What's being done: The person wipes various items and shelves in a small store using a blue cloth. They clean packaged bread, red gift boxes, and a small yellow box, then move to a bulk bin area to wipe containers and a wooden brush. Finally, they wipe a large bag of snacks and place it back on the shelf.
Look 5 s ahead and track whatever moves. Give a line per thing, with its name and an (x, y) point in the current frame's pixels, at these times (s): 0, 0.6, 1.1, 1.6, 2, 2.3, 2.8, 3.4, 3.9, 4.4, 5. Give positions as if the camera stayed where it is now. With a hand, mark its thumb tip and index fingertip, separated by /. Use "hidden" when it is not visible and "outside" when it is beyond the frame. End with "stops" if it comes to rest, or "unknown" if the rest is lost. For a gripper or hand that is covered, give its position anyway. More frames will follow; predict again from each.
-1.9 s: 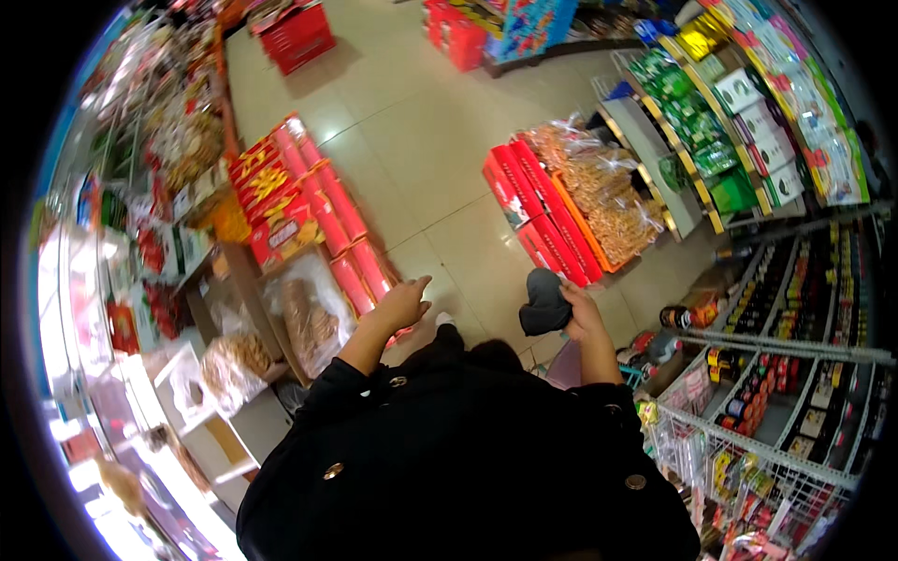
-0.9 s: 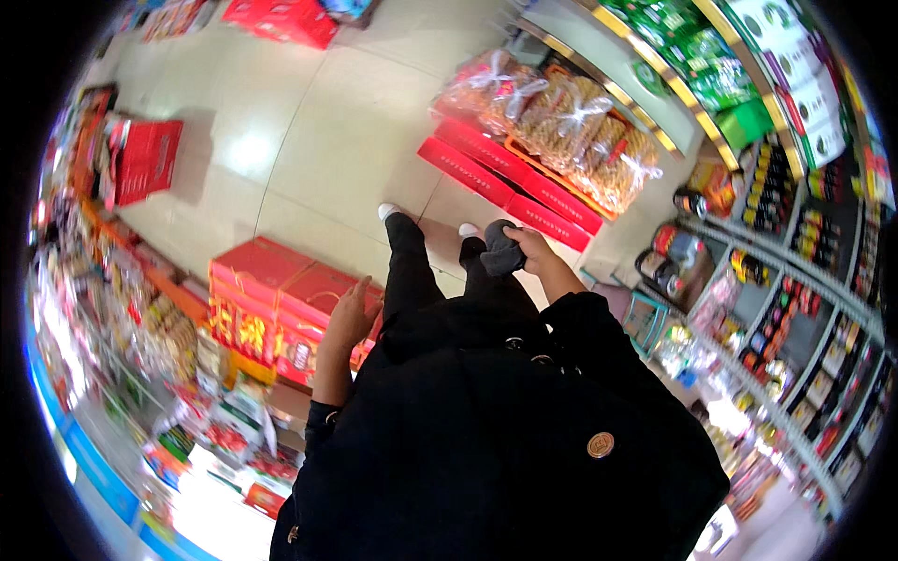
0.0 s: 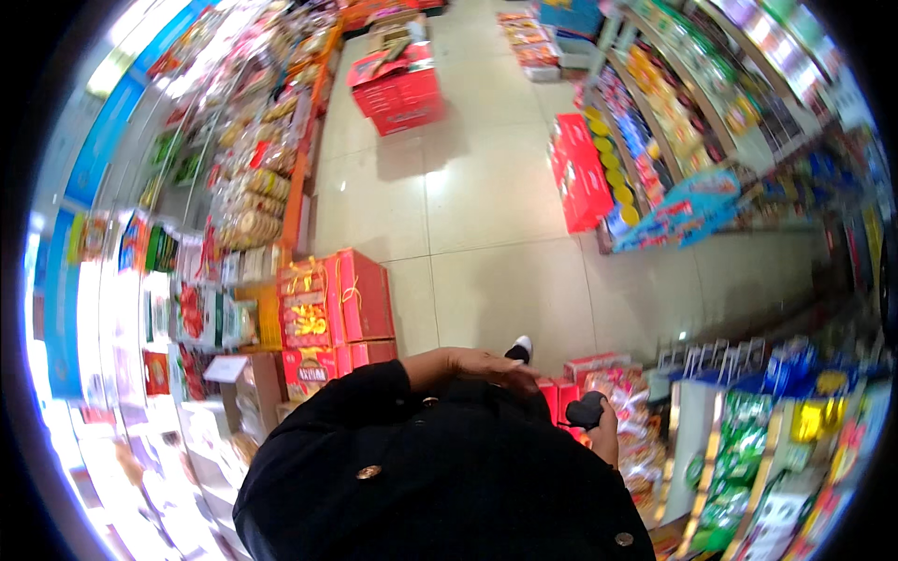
blue-gray cloth: (585, 411) (495, 205) (428, 124) (391, 71) (408, 80) (387, 91) (406, 79) (410, 89) (411, 81) (399, 78) (438, 68)
wooden hand brush: (391, 55) (391, 55) (391, 55) (391, 55) (391, 55) (403, 54) (415, 48) (422, 60) (423, 56) (404, 57) (443, 46)
stack of flat red gift bags: (373, 70) (373, 70) (373, 70) (373, 70) (373, 70) (373, 70) (391, 75) (386, 73) (390, 73) (346, 90) (326, 106)
left hand: (519, 366)/(537, 378) (388, 285)/(388, 282) (419, 106)/(431, 110) (370, 74)/(389, 68) (375, 89)/(373, 93) (380, 78)/(379, 70) (386, 81)/(388, 81) (381, 77)/(383, 80) (384, 76)/(389, 79) (330, 94)/(332, 97) (311, 108)/(314, 112)
right hand: (604, 399)/(593, 396) (494, 189)/(488, 190) (429, 107)/(433, 112) (388, 72)/(392, 70) (407, 78)/(405, 80) (385, 81)/(394, 86) (405, 76)/(411, 79) (412, 83)/(416, 87) (418, 73)/(418, 81) (392, 77)/(397, 80) (439, 61)/(440, 66)

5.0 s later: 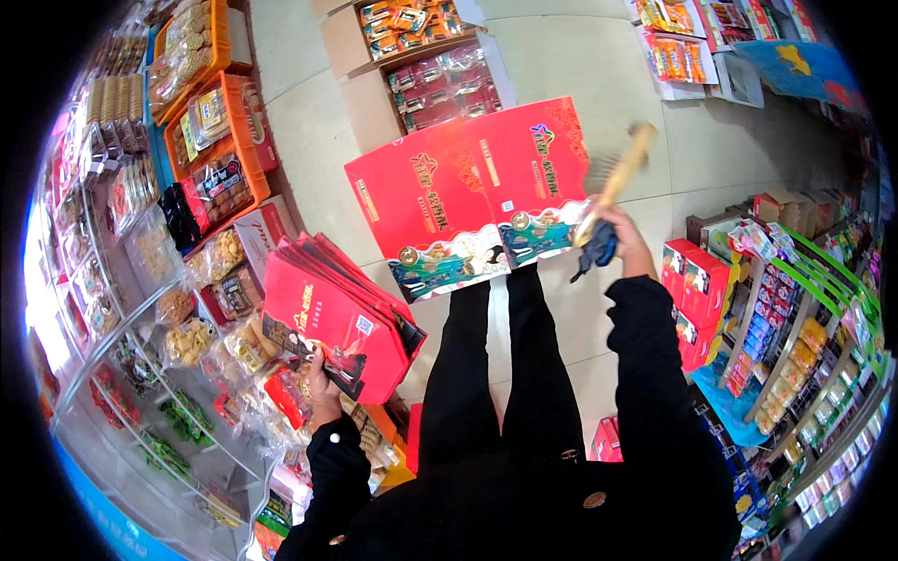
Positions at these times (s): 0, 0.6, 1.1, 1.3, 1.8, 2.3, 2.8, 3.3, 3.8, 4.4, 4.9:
blue-gray cloth: (598, 245) (551, 327) (577, 291) (551, 286) (573, 233) (581, 160) (640, 220) (669, 248) (660, 239) (697, 398) (657, 513)
wooden hand brush: (617, 175) (506, 251) (536, 190) (504, 195) (507, 204) (509, 203) (549, 245) (608, 319) (633, 351) (645, 417) (647, 497)
stack of flat red gift bags: (337, 320) (327, 245) (421, 219) (409, 224) (411, 223) stops
left hand: (317, 349)/(322, 341) (304, 278)/(316, 271) (396, 248)/(391, 240) (388, 248)/(383, 241) (390, 249)/(383, 243) (506, 250)/(486, 216) (537, 272)/(548, 270) (580, 353)/(602, 344) (612, 380)/(624, 376) (608, 448)/(642, 416) (634, 504)/(660, 500)
right hand: (596, 209)/(587, 202) (526, 315)/(516, 305) (535, 264)/(549, 257) (505, 268)/(520, 257) (564, 183)/(567, 195) (584, 179)/(583, 149) (660, 219)/(649, 200) (694, 249)/(661, 216) (677, 234)/(659, 235) (710, 400)/(710, 387) (663, 515)/(664, 509)

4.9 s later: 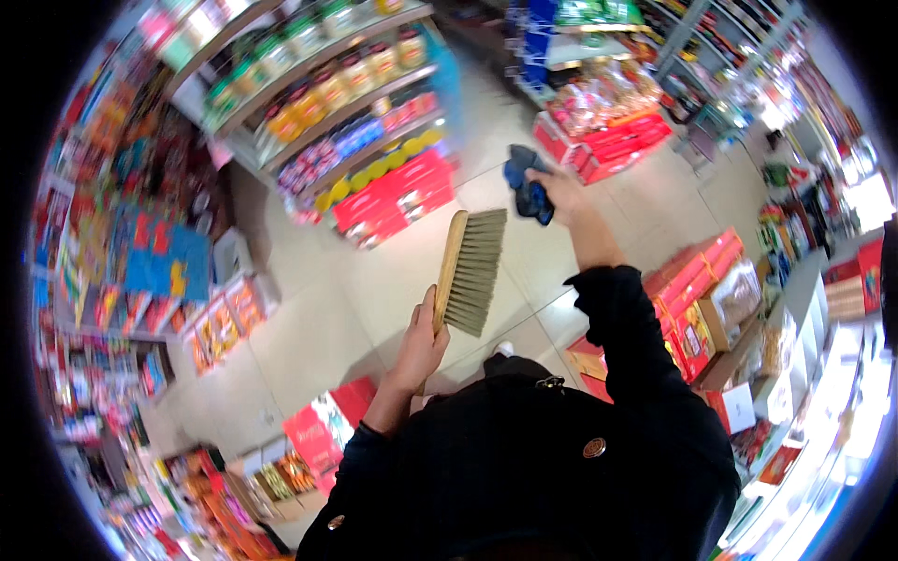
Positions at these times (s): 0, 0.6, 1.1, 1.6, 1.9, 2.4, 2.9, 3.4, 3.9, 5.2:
blue-gray cloth: (529, 184) (688, 179) (689, 193) (745, 153) (769, 197) (799, 210) (824, 305) (804, 308) (808, 297) (817, 304)
wooden hand brush: (463, 278) (567, 143) (673, 131) (731, 147) (768, 174) (811, 210) (828, 239) (864, 310) (871, 366) (875, 379)
left hand: (441, 331)/(428, 290) (559, 164)/(565, 146) (663, 134)/(668, 119) (723, 142)/(729, 136) (756, 154)/(764, 157) (799, 198)/(806, 198) (824, 227)/(826, 233) (860, 301)/(860, 306) (870, 361)/(872, 367) (872, 373)/(873, 377)
right hand: (526, 173)/(520, 175) (703, 189)/(697, 178) (706, 191)/(694, 189) (751, 154)/(748, 156) (779, 211)/(774, 209) (811, 222)/(806, 217) (830, 314)/(825, 312) (810, 323)/(805, 319) (812, 308)/(807, 307) (820, 313)/(816, 314)

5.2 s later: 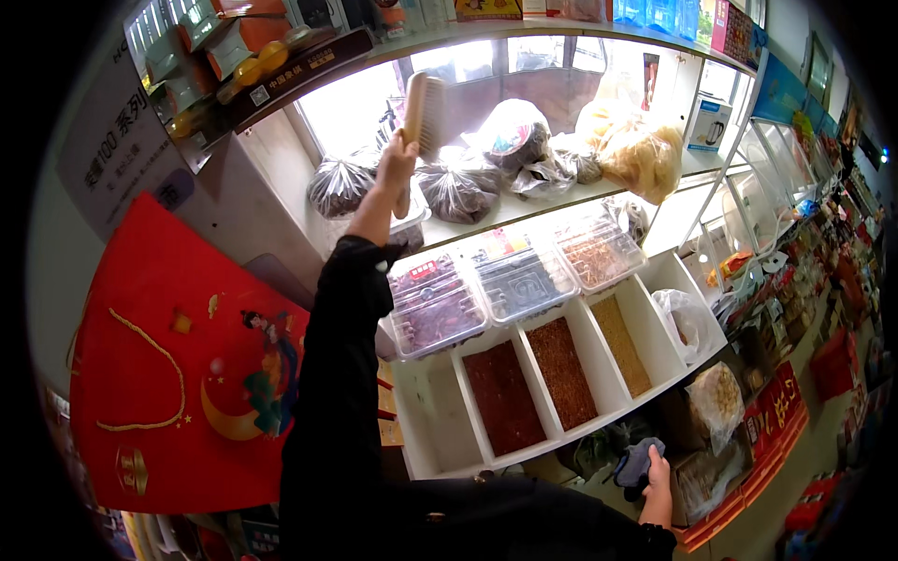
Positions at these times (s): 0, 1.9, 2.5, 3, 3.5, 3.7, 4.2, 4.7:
blue-gray cloth: (637, 464) (632, 471) (624, 471) (634, 501) (635, 506) (636, 503) (632, 507) (622, 496)
wooden hand brush: (420, 123) (414, 167) (411, 165) (412, 170) (404, 162) (423, 160) (419, 165) (415, 173)
left hand: (411, 150)/(402, 137) (384, 201)/(385, 179) (390, 193)/(388, 172) (389, 193)/(383, 171) (393, 186)/(388, 182) (424, 190)/(412, 176) (437, 192)/(426, 168) (591, 446)/(601, 423)
right hand: (652, 445)/(643, 446) (648, 451)/(639, 452) (642, 455)/(635, 454) (651, 485)/(644, 484) (654, 489)/(646, 489) (656, 489)/(647, 488) (651, 490)/(643, 491) (647, 478)/(632, 477)

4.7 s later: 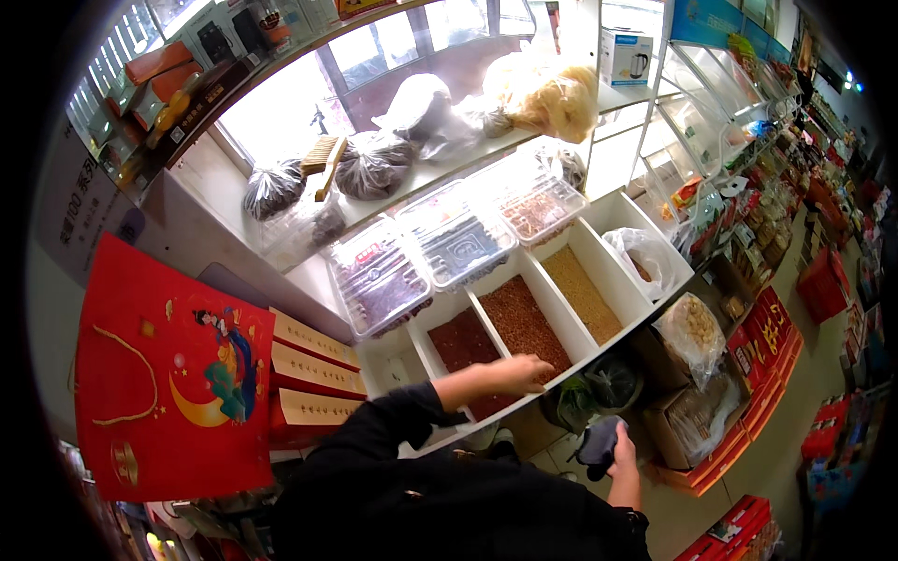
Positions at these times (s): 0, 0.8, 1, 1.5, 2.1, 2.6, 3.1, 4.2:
blue-gray cloth: (599, 445) (684, 545) (687, 547) outside (772, 536) (801, 477) hidden (878, 320)
left hand: (544, 393)/(553, 368) (654, 502)/(666, 484) (681, 505)/(693, 489) (748, 480)/(754, 469) (792, 477)/(794, 463) (806, 418)/(805, 406) (853, 379)/(852, 370) (883, 317)/(880, 315)
right hand: (622, 422)/(606, 423) (698, 540)/(693, 536) (698, 546)/(695, 542) outside (775, 530)/(772, 534) (806, 473)/(805, 476) (826, 465)/(825, 468) (878, 322)/(876, 322)

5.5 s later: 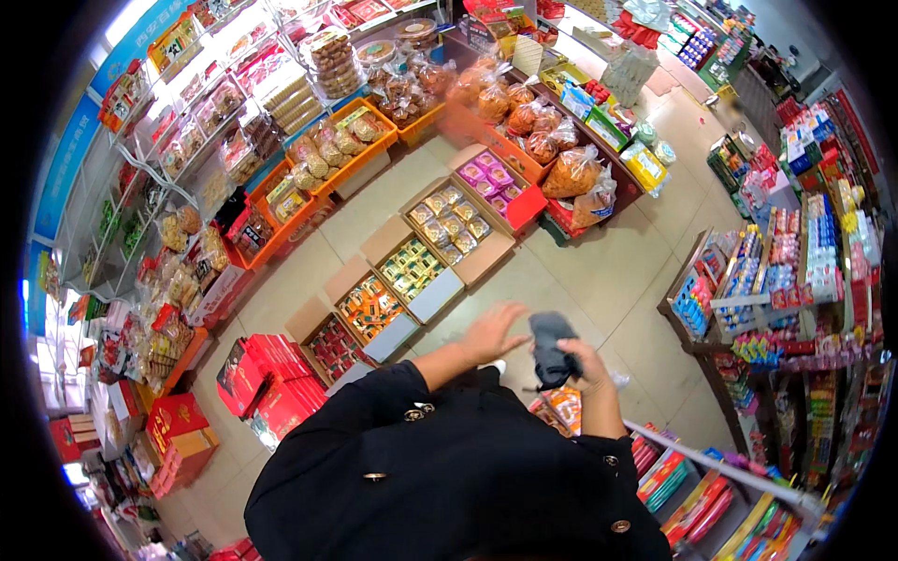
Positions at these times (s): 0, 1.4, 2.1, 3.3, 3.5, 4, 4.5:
blue-gray cloth: (553, 349) (600, 171) (562, 126) (574, 120) (574, 120) (555, 171) (558, 177)
clear bag of orange crisps: (543, 146) (543, 146) (539, 142) (541, 155) (542, 159) (541, 185) (543, 178)
left hand: (519, 337)/(520, 310) (521, 188)/(511, 180) (550, 158)/(550, 145) (549, 168)/(542, 166) (548, 170)/(544, 165) (556, 199)/(548, 193) (552, 187)/(549, 188)
right hand: (561, 342)/(542, 330) (591, 170)/(595, 176) (556, 126)/(554, 125) (571, 122)/(570, 118) (574, 121)/(575, 115) (547, 160)/(538, 160) (546, 167)/(544, 171)

